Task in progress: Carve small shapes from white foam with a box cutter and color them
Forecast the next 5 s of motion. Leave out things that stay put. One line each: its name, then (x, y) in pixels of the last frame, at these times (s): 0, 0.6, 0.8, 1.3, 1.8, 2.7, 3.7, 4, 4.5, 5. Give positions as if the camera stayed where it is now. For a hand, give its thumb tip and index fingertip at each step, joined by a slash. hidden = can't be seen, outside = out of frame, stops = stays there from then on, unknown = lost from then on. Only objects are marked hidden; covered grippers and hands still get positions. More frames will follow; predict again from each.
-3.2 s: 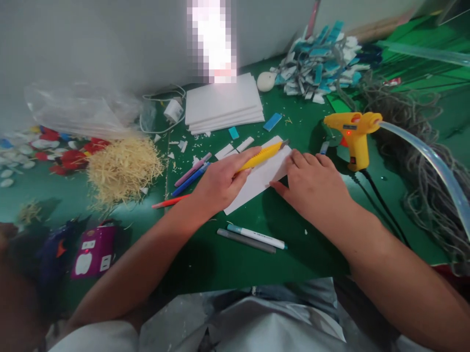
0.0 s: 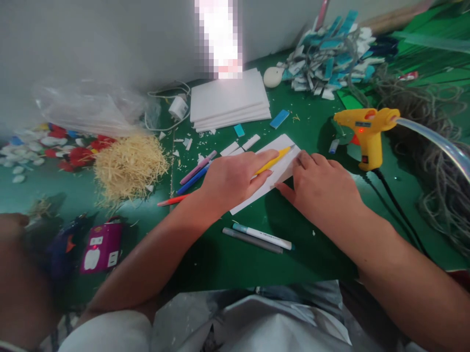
yellow box cutter: (272, 161) (260, 169) (251, 175) (241, 172) (222, 179) (204, 196) (171, 192) (218, 112) (229, 126) (229, 134)
left hand: (265, 170)/(274, 153) (252, 176)/(264, 161) (245, 180)/(259, 166) (239, 180)/(250, 162) (224, 186)/(235, 173) (201, 202)/(212, 190) (168, 192)/(166, 164) (213, 125)/(222, 123) (234, 155)/(229, 144) (230, 136)/(241, 138)
right hand: (282, 181)/(295, 164) (282, 181)/(293, 167) (281, 181)/(293, 166) (281, 182)/(295, 164) (280, 181)/(295, 163) (281, 181)/(294, 166) (281, 181)/(292, 166) (280, 178)/(293, 167) (278, 175)/(284, 155) (286, 171)/(295, 168)

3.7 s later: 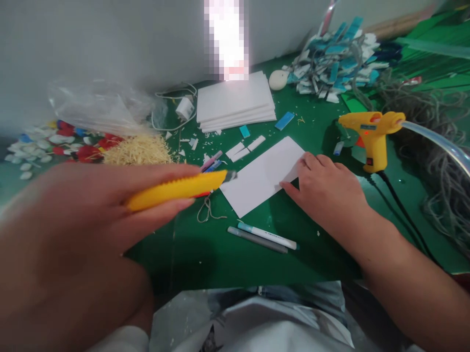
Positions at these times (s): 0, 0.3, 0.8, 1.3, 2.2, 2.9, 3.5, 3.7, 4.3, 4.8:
yellow box cutter: (180, 190) (229, 112) (238, 126) (237, 134) (257, 142) (275, 159) (275, 160) (280, 163) (277, 160) (282, 158)
left hand: (177, 190)/(175, 163) (223, 125)/(232, 124) (243, 154)/(237, 144) (238, 136)/(248, 139) (256, 164)/(253, 157) (273, 165)/(283, 149) (271, 166)/(283, 149) (274, 168)/(287, 152) (272, 167)/(285, 150) (275, 167)/(289, 150)
right hand: (286, 181)/(297, 167) (285, 179)/(298, 168) (283, 175)/(289, 156) (291, 171)/(300, 169) (286, 185)/(300, 158) stops

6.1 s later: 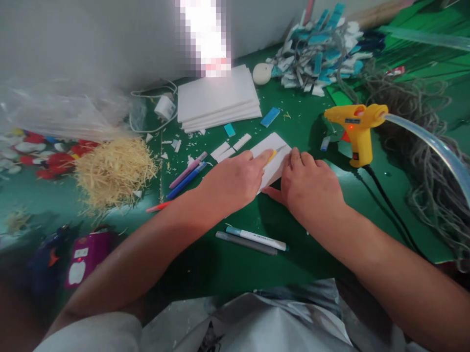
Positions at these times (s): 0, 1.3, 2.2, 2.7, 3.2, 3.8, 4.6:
yellow box cutter: (270, 157) (258, 170) (241, 180) (231, 187) (216, 200) (196, 218) (184, 230)
left hand: (258, 170)/(269, 152) (243, 185)/(257, 164) (228, 192)/(240, 173) (217, 201)/(229, 182) (201, 215)/(217, 194) (182, 234)/(199, 209) (166, 247)/(184, 221)

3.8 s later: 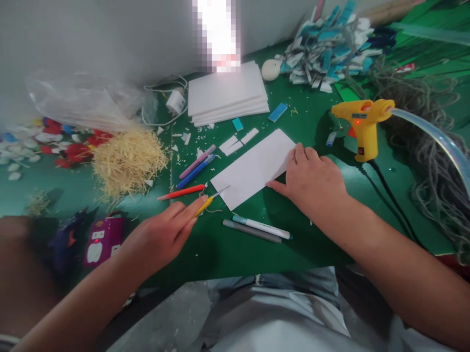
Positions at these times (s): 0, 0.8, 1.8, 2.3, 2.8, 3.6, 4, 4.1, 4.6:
yellow box cutter: (205, 205) (193, 216) (227, 167) (213, 148) (237, 150) (233, 152) (214, 140) (213, 139) (220, 143)
white foam piece: (255, 169) (255, 169) (255, 168) (262, 136) (283, 116) (273, 119) (253, 103) (252, 101) (268, 112)
left hand: (192, 219)/(207, 198) (177, 230)/(193, 209) (227, 173)/(226, 164) (223, 161)/(214, 147) (260, 150)/(254, 146) (255, 146)/(248, 142) (233, 135)/(229, 135) (233, 134)/(229, 134) (246, 146)/(233, 143)
right hand: (270, 178)/(289, 150) (270, 179)/(289, 150) (274, 171)/(285, 137) (296, 129)/(293, 98) (280, 131)/(266, 143) (277, 127)/(263, 137) (245, 182)/(242, 171) (245, 184)/(242, 171) (254, 157)/(252, 153)

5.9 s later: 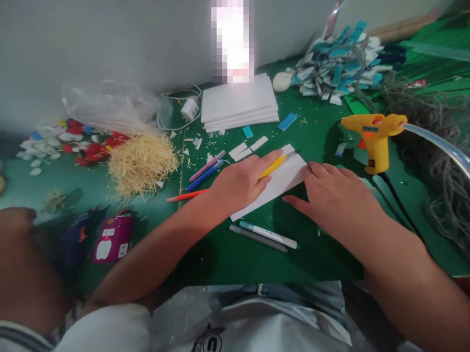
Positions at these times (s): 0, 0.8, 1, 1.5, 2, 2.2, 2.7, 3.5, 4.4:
yellow box cutter: (273, 166) (285, 167) (288, 169) (287, 174) (267, 183) (257, 190) (237, 204) (209, 197) (231, 166)
white foam piece: (270, 183) (270, 183) (270, 183) (270, 183) (270, 183) (270, 183) (270, 183) (266, 196) (270, 184)
left hand: (265, 177)/(278, 154) (265, 185)/(281, 165) (267, 189)/(287, 164) (264, 192)/(284, 166) (235, 210)/(260, 182) (229, 213)/(255, 190) (193, 232)/(232, 206) (213, 204)/(217, 188) (239, 173)/(236, 163)
right hand: (289, 194)/(304, 178) (288, 187)/(301, 175) (285, 194)/(294, 171) (285, 196)/(292, 168) (275, 204)/(293, 174) (274, 203)/(294, 172) (271, 203)/(291, 174) (282, 182)/(295, 171) (313, 139)/(316, 130)

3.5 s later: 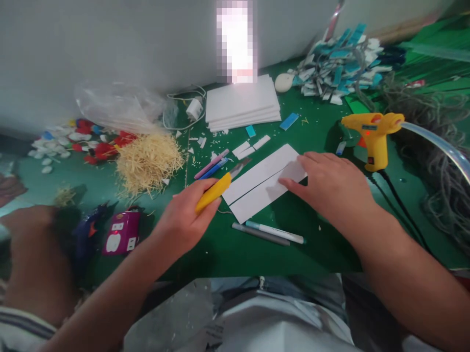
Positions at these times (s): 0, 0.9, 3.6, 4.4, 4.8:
yellow box cutter: (214, 192) (236, 162) hidden (219, 170) (223, 181)
white foam piece: (269, 191) (273, 179) (284, 165) (272, 177) (268, 174)
left hand: (219, 198)/(222, 184) (244, 169)/(240, 160) unknown
right hand: (284, 178)/(297, 169) (314, 136)/(317, 128) (308, 144)/(316, 121) (275, 186)/(270, 165) (272, 183)/(267, 169)

